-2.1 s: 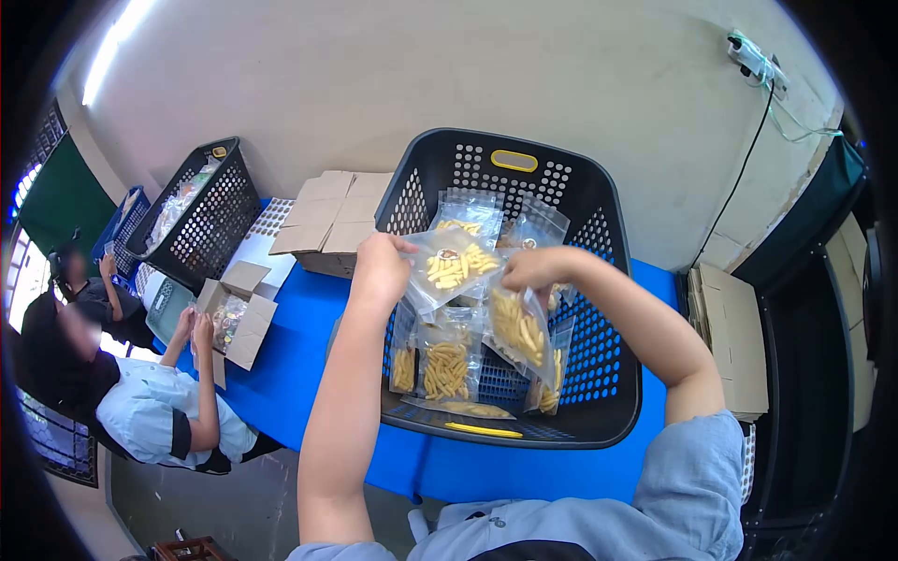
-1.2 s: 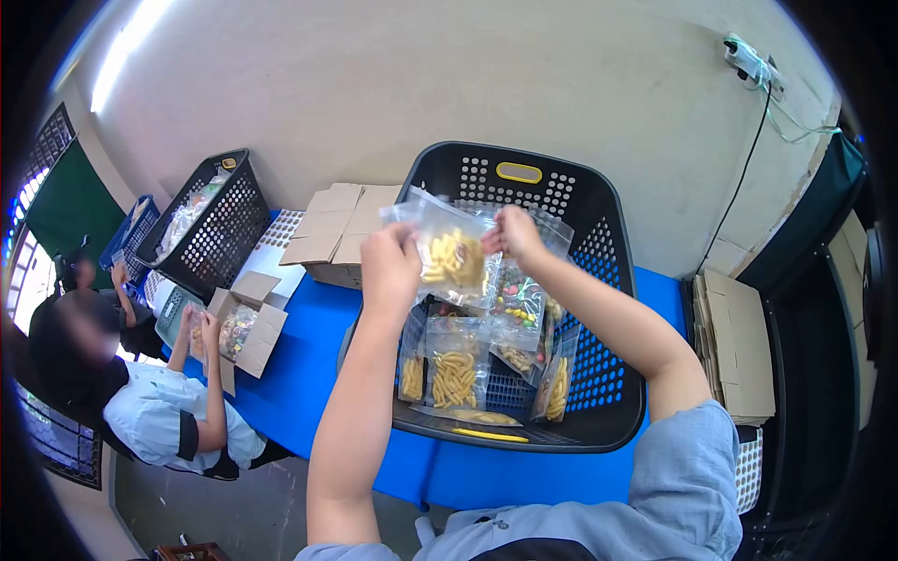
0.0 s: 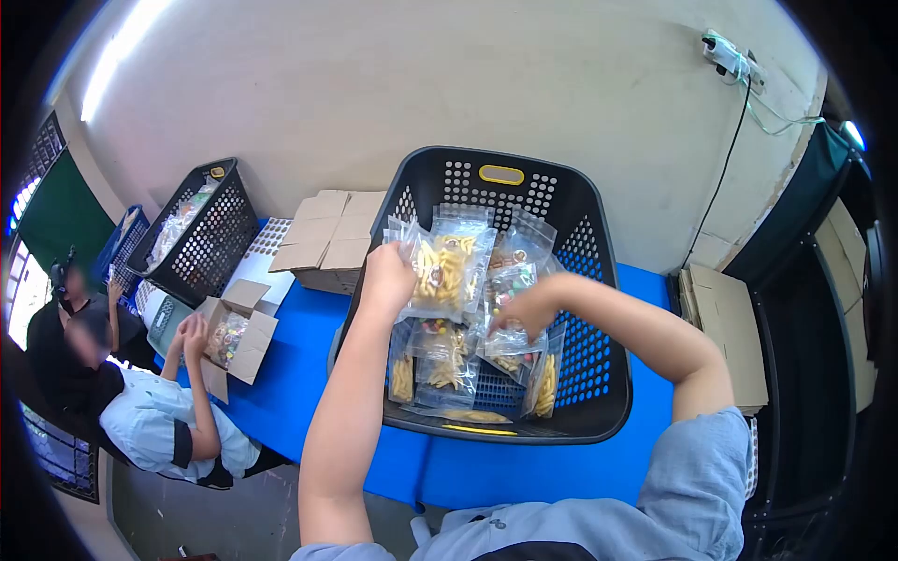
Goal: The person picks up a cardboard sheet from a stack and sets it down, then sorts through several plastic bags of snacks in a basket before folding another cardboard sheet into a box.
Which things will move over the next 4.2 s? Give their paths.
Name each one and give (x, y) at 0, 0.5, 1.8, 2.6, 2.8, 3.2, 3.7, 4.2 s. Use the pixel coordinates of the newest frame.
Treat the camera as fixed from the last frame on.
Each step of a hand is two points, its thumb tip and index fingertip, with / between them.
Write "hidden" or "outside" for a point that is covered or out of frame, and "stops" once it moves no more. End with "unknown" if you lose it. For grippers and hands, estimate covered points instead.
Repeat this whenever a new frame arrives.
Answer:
bunch of clear bags of yellow snack sticks: (443, 272) (460, 298) (438, 252) (426, 241) stops
clear bag of yellow snack sticks: (544, 381) (544, 381) (541, 386) (508, 376) (475, 356) (436, 398) (443, 362) (437, 357)
clear bag of yellow snack sticks: (469, 415) (469, 415) (469, 415) (469, 415) (469, 415) (453, 411) (441, 375) (422, 375)
left hand: (407, 260)/(407, 253) (438, 283)/(425, 201) (403, 251)/(403, 235) (385, 238)/(384, 221) (388, 235)/(386, 217) stops
right hand: (532, 347)/(489, 335) (520, 320)/(515, 320) (562, 395)/(541, 397) (524, 362)/(520, 360) (473, 351)/(470, 348) (472, 425)/(450, 403) (436, 353)/(446, 342) (443, 356)/(445, 350)

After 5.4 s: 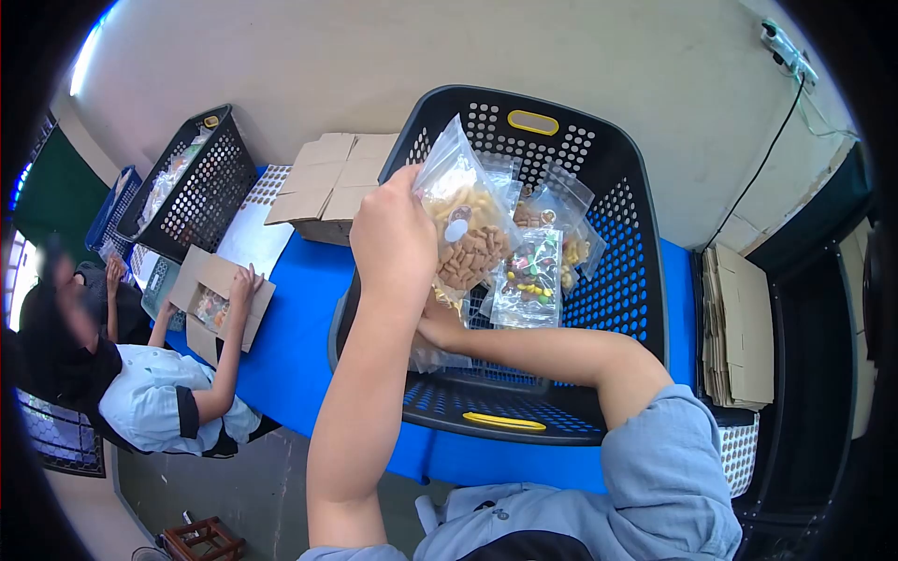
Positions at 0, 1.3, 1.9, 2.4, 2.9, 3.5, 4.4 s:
bunch of clear bags of yellow snack sticks: (463, 208) (457, 198) (451, 192) (456, 195) (456, 197) (459, 200) (448, 298)
clear bag of colourful candies: (529, 276) (480, 347) stops
clear bag of brown snacks: (542, 208) (542, 208) (542, 208) (544, 223) (556, 190) (553, 387) (553, 387)
left hand: (414, 192)/(418, 172) (402, 184)/(402, 162) (398, 182)/(398, 162) (402, 182)/(401, 162) (387, 184)/(387, 162) (405, 183)/(415, 155) (410, 157)/(416, 129)
right hand: (411, 313)/(418, 284) (470, 328)/(469, 318) (537, 282)/(553, 284) (541, 197)/(562, 174) (561, 178)/(563, 182) (537, 269)/(528, 248) (454, 357)/(414, 348)

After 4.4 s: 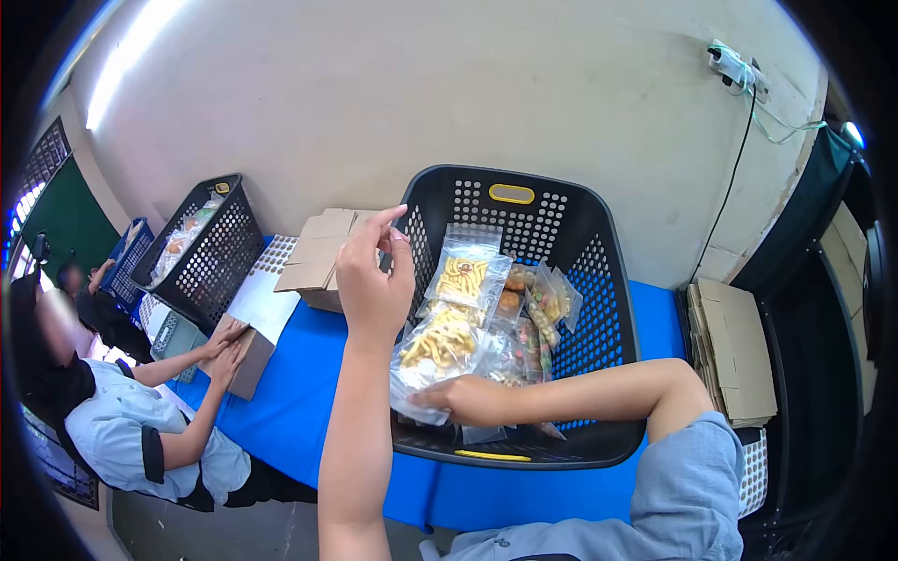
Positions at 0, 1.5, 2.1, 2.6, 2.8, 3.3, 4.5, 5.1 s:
bunch of clear bags of yellow snack sticks: (439, 353) (417, 240) (424, 250) (432, 252) (433, 252) (439, 261) (415, 251) (420, 249)
clear bag of brown pillow snacks: hidden (527, 263) (547, 413) (534, 430) stops
clear bag of colourful candies: (474, 394) (474, 394) (474, 394) (474, 394) (472, 398) (509, 425) (529, 415) (529, 415)
clear bag of pale small snacks: (504, 383) (504, 383) (504, 383) (504, 383) (504, 383) (504, 383) (504, 383) (491, 405)
left hand: (399, 238)/(403, 216) (378, 226)/(371, 232) (377, 226)/(371, 229) (388, 225)/(379, 236) (388, 226)/(381, 237) (403, 228)/(388, 239) (378, 224)/(369, 236) (384, 221)/(369, 240)
right hand: (446, 404)/(411, 397) (554, 209)/(539, 215) (525, 414)/(535, 415) (476, 377)/(433, 362) (492, 388)/(458, 377) (545, 431)/(516, 420) (494, 342)/(479, 344) (475, 378)/(457, 380)

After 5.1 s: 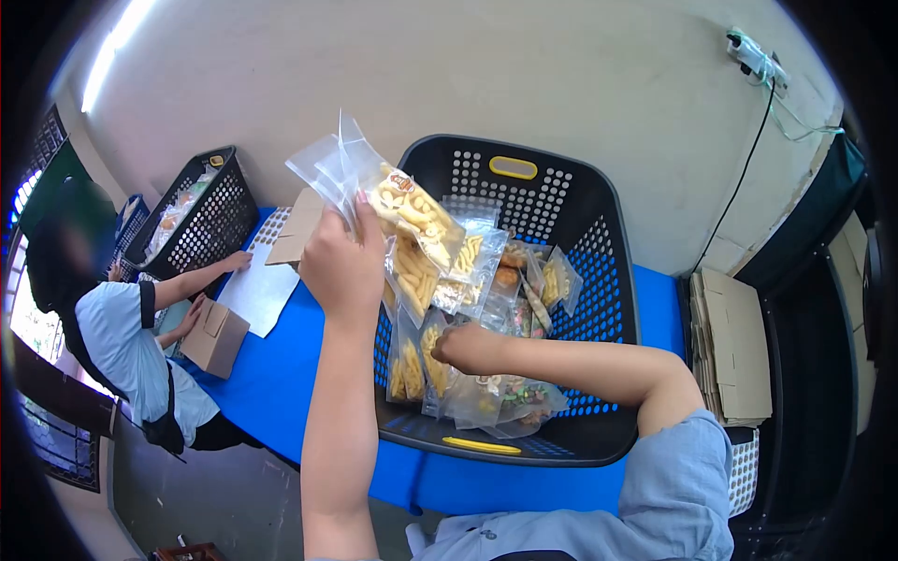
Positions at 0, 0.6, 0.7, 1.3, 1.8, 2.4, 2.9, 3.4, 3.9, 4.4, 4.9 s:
bunch of clear bags of yellow snack sticks: (407, 224) (488, 328) (482, 249) (483, 302) (438, 361) (434, 371) stops
clear bags of colourful round sweets and orange balls: hidden hidden hidden hidden hidden hidden hidden hidden hidden (510, 265) (515, 284)
left hand: (366, 195)/(352, 214) (411, 213)/(405, 211) (430, 216)/(429, 203) (377, 185)/(387, 165) (434, 225)/(411, 185) (471, 269)/(467, 238) (460, 272)/(460, 255) (434, 271)/(460, 254) (435, 268)/(460, 246) (437, 270)/(461, 250) (431, 269)/(455, 255)
right hand: (466, 360)/(447, 360) (523, 249)/(502, 250) (542, 183)/(524, 171) (490, 234)/(481, 231) (430, 424)/(424, 409) (479, 373)/(470, 370) (512, 348)/(508, 340) (458, 266)/(455, 264) (486, 306)/(465, 287) (511, 266)/(488, 245) (529, 255)/(521, 248)

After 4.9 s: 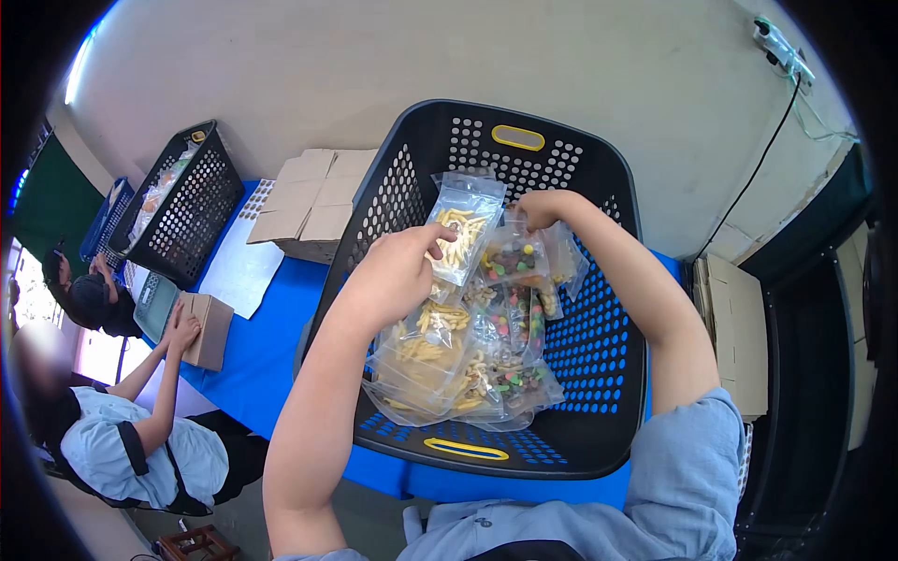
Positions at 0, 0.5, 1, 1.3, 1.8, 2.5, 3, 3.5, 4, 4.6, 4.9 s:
clear bags of colourful round sweets and orange balls: (512, 261) (488, 318) (457, 290) (487, 335) stops
die-cut brown cardboard sheet: (737, 332) (737, 332) (737, 332) (737, 332) (737, 332) (739, 343) (718, 380) (691, 385) (675, 403) (684, 399) (715, 390)
left hand: (418, 257)/(445, 239) (497, 321)/(485, 228) (463, 278)/(449, 247) (425, 241)/(408, 207) (598, 295)/(605, 259) (709, 436)/(713, 433) (670, 357)/(668, 361) (680, 423)/(669, 404) (646, 474)/(640, 451) (645, 469)/(639, 456) (673, 467)/(680, 456)
right hand: (529, 234)/(520, 225) (520, 272)/(511, 260) (569, 222)/(559, 200) (690, 329)/(700, 301) (731, 450)/(732, 444) (728, 407)/(722, 412) (691, 474)/(679, 476) (697, 482)/(692, 470) (686, 510)/(683, 494) (738, 469)/(741, 455) (745, 463)/(734, 445)

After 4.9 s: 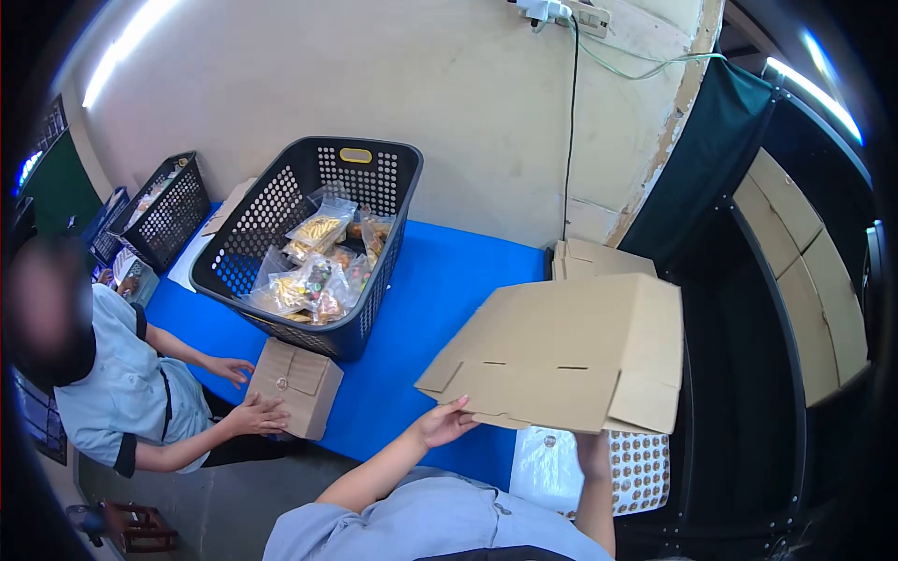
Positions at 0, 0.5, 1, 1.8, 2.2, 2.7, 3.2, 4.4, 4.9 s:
die-cut brown cardboard sheet: (568, 355) (576, 290) (486, 304) (456, 371) (458, 372) (453, 380) stops
left hand: (462, 399)/(478, 394) (536, 439)/(546, 442) (415, 339)/(427, 340) (430, 426)/(424, 387) (423, 450)/(429, 407) (408, 452)/(410, 450) (399, 459)/(391, 435) (405, 449)/(371, 403) (393, 444)/(349, 401)
right hand: (598, 423)/(584, 404) (613, 368)/(620, 355) (576, 391)/(558, 370) (463, 440)/(458, 425) (532, 420)/(543, 398) (538, 418)/(555, 399) (534, 429)/(544, 412) (523, 437)/(523, 435) (545, 423)/(534, 419)

